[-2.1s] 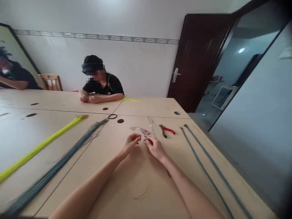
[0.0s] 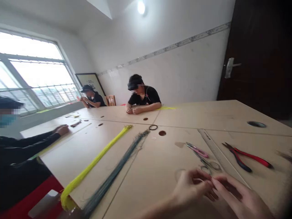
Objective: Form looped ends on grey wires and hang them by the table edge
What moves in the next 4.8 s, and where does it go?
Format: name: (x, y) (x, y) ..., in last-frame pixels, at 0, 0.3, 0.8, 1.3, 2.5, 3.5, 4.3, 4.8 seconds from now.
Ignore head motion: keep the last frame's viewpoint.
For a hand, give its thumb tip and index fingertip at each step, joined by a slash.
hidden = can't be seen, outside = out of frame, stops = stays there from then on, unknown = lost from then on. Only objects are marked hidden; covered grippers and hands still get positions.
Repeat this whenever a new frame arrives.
thin grey wire: (179, 172) outside outside outside outside (189, 198) (190, 200) (189, 198)
thin grey wire: (179, 172) outside outside outside outside (166, 184) (127, 164) (108, 154)
left hand: (218, 182)/(211, 182) (217, 180)/(215, 182) (214, 178)/(213, 185) (212, 177)/(212, 184) (215, 176)/(213, 187) (123, 120)/(125, 121) unknown
right hand: (211, 180)/(211, 183) (215, 177)/(215, 181) (216, 177)/(213, 181) (218, 177)/(214, 181) (219, 179)/(216, 182) (223, 173)/(225, 180) (220, 175)/(224, 184) (222, 177)/(224, 184)

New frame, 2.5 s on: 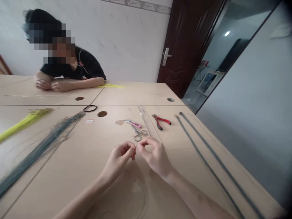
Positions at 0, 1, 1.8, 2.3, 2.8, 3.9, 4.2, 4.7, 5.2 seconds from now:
thin grey wire: (145, 198) (120, 171) (120, 173) (118, 172) (119, 170) (124, 173) (126, 174) (129, 173) (126, 170)
thin grey wire: (143, 198) (39, 210) hidden hidden (35, 166) outside stops
left hand: (138, 145)/(136, 154) outside unknown
right hand: (141, 146)/(138, 150) (146, 139)/(147, 144) (144, 142)/(146, 147) (145, 143)/(146, 147) (143, 141)/(145, 145) (142, 143)/(144, 146) (142, 144)/(144, 146) (141, 142)/(143, 146) (140, 139)/(141, 142)

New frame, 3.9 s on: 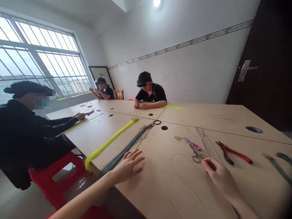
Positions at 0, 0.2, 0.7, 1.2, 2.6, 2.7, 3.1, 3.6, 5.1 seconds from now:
thin grey wire: (182, 178) (183, 180) (186, 181) (183, 176) (204, 208) (204, 209) (205, 210) (203, 206) (203, 207)
left hand: (142, 167)/(145, 157) (130, 165)/(137, 160) (144, 155)/(147, 151) (163, 135)/(161, 131) (199, 161)/(196, 170) (199, 163)/(197, 170) (199, 163)/(196, 169) (199, 167)/(197, 172) (196, 166)/(196, 172)
right hand: (202, 161)/(204, 165) (202, 162)/(204, 166) (201, 160)/(203, 165) (200, 157)/(201, 161) (202, 163)/(197, 164) (202, 163)/(197, 165) (204, 162)/(198, 163) (202, 164)/(201, 167) (200, 165)/(198, 166)

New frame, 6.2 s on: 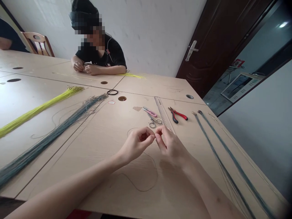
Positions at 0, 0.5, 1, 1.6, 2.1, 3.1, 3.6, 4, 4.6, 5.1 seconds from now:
thin grey wire: (157, 175) (158, 177) (157, 177) (157, 178) (156, 173) (154, 173) (153, 172) (153, 170) stops
clear plastic ruler: (166, 120) (166, 120) (170, 129) (175, 114) (215, 127) (195, 141) (189, 141) stops
left hand: (154, 136)/(152, 143) (153, 133)/(151, 138) (153, 134)/(151, 140) (152, 130)/(150, 137) (150, 131)/(150, 138) (156, 143)/(159, 147) (156, 145)/(158, 149) (156, 147)/(159, 150) stops
right hand: (157, 136)/(157, 138) (165, 130)/(165, 131) (169, 139)/(176, 142) (176, 122)/(175, 129) (185, 128)/(207, 121) (176, 140)/(168, 140) (175, 141)/(167, 141) stops

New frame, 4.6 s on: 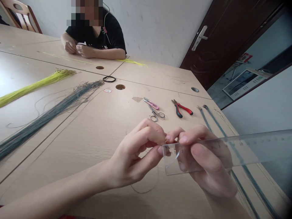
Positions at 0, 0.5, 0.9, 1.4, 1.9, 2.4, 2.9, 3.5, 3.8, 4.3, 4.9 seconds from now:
thin grey wire: (157, 181) (158, 181) (157, 182) (161, 179) (163, 182) (161, 180) (160, 182) (159, 185) (160, 183) stops
clear plastic ruler: (230, 152) (231, 152) (232, 152) (227, 102) (177, 119) (170, 122) (169, 118) stops
left hand: (162, 149)/(168, 154) (162, 150)/(168, 153) (162, 150)/(168, 155) (160, 136)/(164, 143) (160, 137)/(161, 146) (159, 133)/(159, 141) (159, 138)/(161, 144) (160, 138)/(161, 145) (164, 140)/(163, 151) (160, 142)/(163, 149) (162, 146)/(164, 155)
right hand: (193, 144)/(186, 145) (194, 144)/(187, 146) (193, 143)/(185, 144) (185, 117)/(182, 121) (173, 134)/(188, 140) (173, 134)/(189, 145) (162, 134)/(166, 143) (170, 133)/(170, 142) (173, 141)/(173, 147) (170, 146)/(171, 157) (172, 150)/(173, 157)

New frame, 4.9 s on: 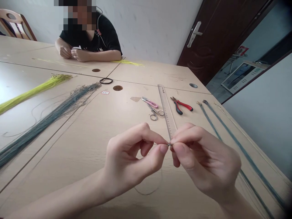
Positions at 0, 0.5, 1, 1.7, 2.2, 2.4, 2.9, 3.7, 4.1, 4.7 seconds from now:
thin grey wire: (161, 181) (160, 182) (160, 184) (156, 187) stops
left hand: (163, 143)/(165, 152) (161, 147)/(166, 155) (163, 149)/(168, 157) (165, 154)/(171, 161) (165, 152)/(171, 159) (166, 153)/(171, 160) (166, 154)/(172, 162) (165, 152)/(171, 161) (162, 153)/(169, 162) (162, 149)/(169, 156)
right hand: (174, 147)/(175, 153) (178, 149)/(172, 152) (176, 144)/(179, 162) (173, 151)/(186, 168) (172, 150)/(185, 167) (172, 151)/(185, 166) (171, 152)/(185, 167) (171, 152)/(183, 167) (171, 150)/(182, 167) (175, 150)/(176, 161)

